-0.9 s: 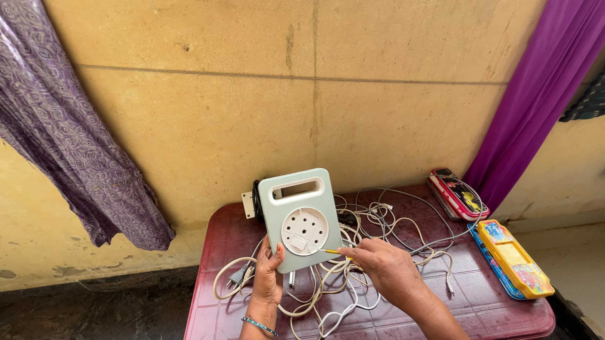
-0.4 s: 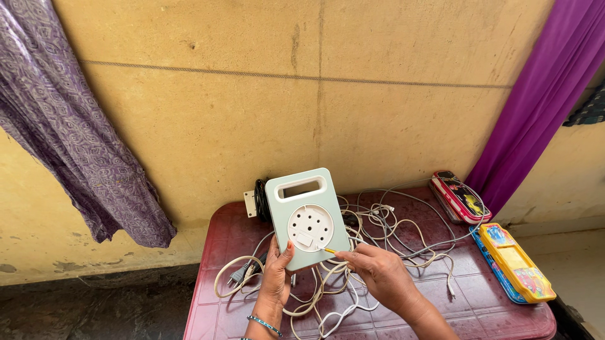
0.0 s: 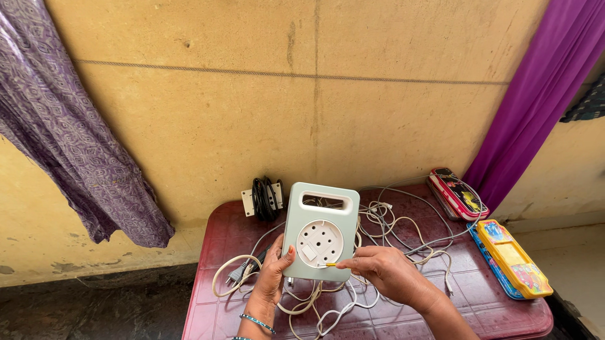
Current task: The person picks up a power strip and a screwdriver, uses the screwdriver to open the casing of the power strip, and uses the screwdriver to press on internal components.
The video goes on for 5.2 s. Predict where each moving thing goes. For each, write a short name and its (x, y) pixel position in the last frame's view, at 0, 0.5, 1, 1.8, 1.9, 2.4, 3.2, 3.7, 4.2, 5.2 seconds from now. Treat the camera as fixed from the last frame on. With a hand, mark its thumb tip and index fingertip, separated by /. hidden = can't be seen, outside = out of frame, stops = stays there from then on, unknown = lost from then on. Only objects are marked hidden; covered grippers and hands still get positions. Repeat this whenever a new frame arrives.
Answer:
pale green power strip reel with handle: (320, 232) (314, 220) (304, 213) (292, 213) (297, 214) (306, 215) (298, 214) (302, 219) (319, 229) (300, 220)
yellow screwdriver: (339, 265) (328, 256) (321, 252) (327, 258) (323, 259) (316, 261) (350, 217) (339, 249) (331, 258) (341, 247)
left hand: (294, 245)/(296, 230) (293, 244)/(293, 228) (293, 240)/(290, 226) (280, 242)/(276, 224) (283, 241)/(281, 225) (302, 244)/(293, 228) (283, 237)/(283, 228) (280, 237)/(282, 226) (290, 240)/(295, 230) (274, 235)/(278, 229)
right hand: (353, 273)/(337, 265) (337, 265)/(326, 252) (317, 258)/(310, 242) (326, 267)/(319, 243) (323, 270)/(316, 243) (318, 268)/(309, 244) (351, 223)/(347, 208) (358, 257)/(339, 245) (340, 265)/(329, 255) (351, 254)/(341, 243)

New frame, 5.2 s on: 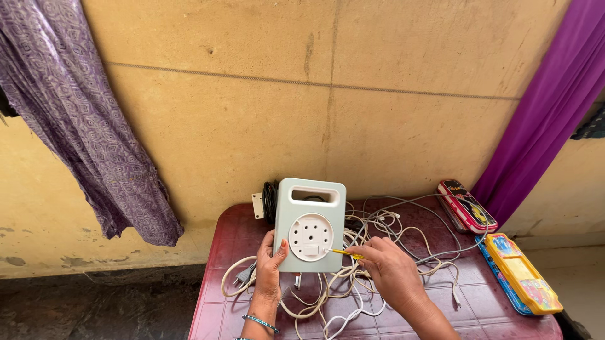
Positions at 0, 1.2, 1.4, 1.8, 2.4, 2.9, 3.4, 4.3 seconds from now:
pale green power strip reel with handle: (310, 225) (325, 231) (328, 226) (314, 225) (324, 228) (331, 226) (312, 224) (324, 237)
yellow screwdriver: (350, 254) (339, 260) (339, 256) (356, 245) (334, 270) (342, 249) (369, 245) (355, 258)
left hand: (284, 238)/(288, 233) (301, 241)/(305, 234) (305, 244)/(307, 237) (294, 242)/(295, 238) (306, 245)/(304, 241) (327, 253)/(312, 237) (288, 239)/(290, 236) (289, 242)/(297, 234)
right hand: (360, 261)/(351, 250) (350, 266)/(340, 254) (347, 265)/(341, 251) (359, 258)/(355, 244) (332, 278)/(326, 255) (339, 254)/(338, 237) (368, 251)/(366, 240) (365, 264)/(359, 255)

